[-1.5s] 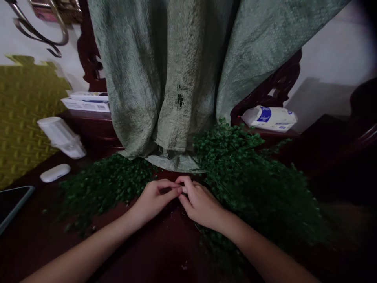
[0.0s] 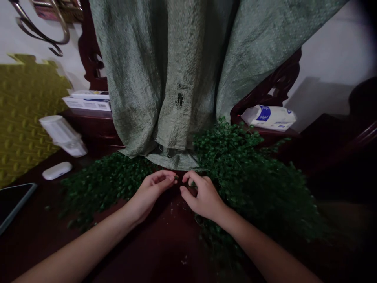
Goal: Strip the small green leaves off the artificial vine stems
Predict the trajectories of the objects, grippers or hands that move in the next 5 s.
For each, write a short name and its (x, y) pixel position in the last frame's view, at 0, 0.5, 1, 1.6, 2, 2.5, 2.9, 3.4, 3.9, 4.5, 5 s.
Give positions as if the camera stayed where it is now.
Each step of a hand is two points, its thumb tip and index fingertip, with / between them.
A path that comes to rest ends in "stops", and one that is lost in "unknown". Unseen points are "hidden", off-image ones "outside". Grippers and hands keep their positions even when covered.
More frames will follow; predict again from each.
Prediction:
small green artificial vine sprig: (177, 179) (185, 180) (181, 185) (180, 185) (180, 184) (179, 184) (185, 187) (187, 182) (192, 186) (187, 187) (184, 188)
left hand: (177, 177)/(177, 177) (170, 176)/(174, 174) (179, 186)/(182, 186) (179, 183)/(179, 186) (179, 183)/(179, 187) (179, 183)/(178, 186) (175, 177)/(174, 182) (169, 174)/(170, 176) (164, 182)/(169, 177) (181, 193)/(192, 187) (181, 191)/(185, 196)
right hand: (184, 187)/(182, 184) (183, 182)/(184, 177) (182, 189)/(180, 184) (181, 187)/(178, 190) (181, 187)/(181, 195) (181, 186)/(179, 192) (180, 185)/(175, 185) (190, 185)/(176, 175) (192, 186)/(179, 173) (188, 190)/(176, 170) (184, 194)/(176, 184)

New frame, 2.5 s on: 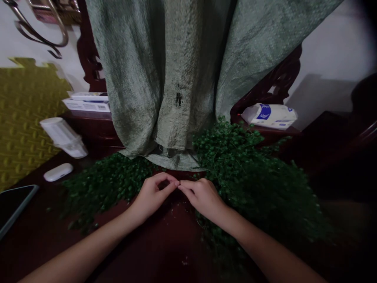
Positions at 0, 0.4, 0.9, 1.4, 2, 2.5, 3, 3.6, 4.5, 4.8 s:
small green artificial vine sprig: (179, 184) (185, 187) (187, 182) (192, 186) (187, 187) (184, 188) (181, 185) (180, 184) (178, 178) (185, 179)
left hand: (179, 183)/(178, 186) (175, 178)/(174, 182) (169, 174)/(170, 177) (164, 182)/(169, 177) (181, 193)/(192, 187) (182, 191)/(185, 196) (180, 185)/(181, 189) (179, 184)/(181, 187) (177, 177)/(177, 179) (174, 175)/(173, 177)
right hand: (181, 186)/(180, 192) (180, 185)/(175, 186) (190, 185)/(176, 175) (193, 186)/(179, 174) (189, 190)/(176, 170) (184, 194)/(176, 184) (183, 188)/(178, 186) (182, 187)/(180, 191) (185, 189)/(176, 176) (190, 183)/(179, 176)

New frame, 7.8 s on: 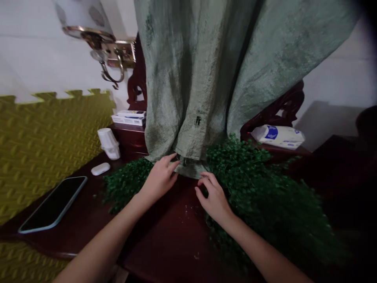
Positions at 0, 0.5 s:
left hand: (176, 174)/(180, 166) (58, 210)/(50, 209)

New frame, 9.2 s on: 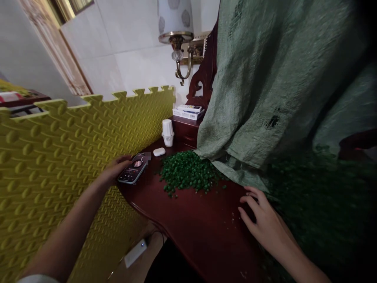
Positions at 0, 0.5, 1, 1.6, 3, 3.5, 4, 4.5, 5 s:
left hand: (134, 161)/(133, 157) (132, 173)/(131, 162) stops

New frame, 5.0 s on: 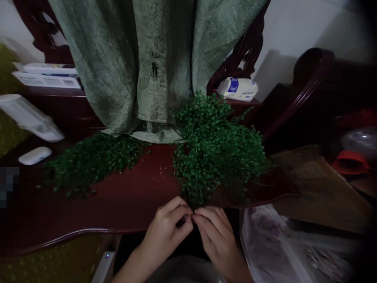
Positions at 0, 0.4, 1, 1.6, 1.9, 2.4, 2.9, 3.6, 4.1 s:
small green artificial vine sprig: (193, 214) (189, 215) (203, 180) (191, 200) (189, 200) (194, 201) (191, 203) (191, 212) (191, 211)
left hand: (188, 216)/(194, 220) (184, 216)/(186, 221) (183, 210)/(190, 211) (186, 206)/(191, 204) (186, 208)/(194, 202) (191, 203)/(196, 201) (188, 206)/(191, 209) (185, 215)/(190, 221) (183, 215)/(190, 220)
right hand: (202, 222)/(190, 219) (198, 221)/(187, 218) (183, 179)/(187, 176) (202, 202)/(191, 196) (200, 205)/(187, 198) (202, 205)/(194, 203) (200, 208)/(191, 208) (196, 212)/(192, 217) (199, 207)/(198, 213)

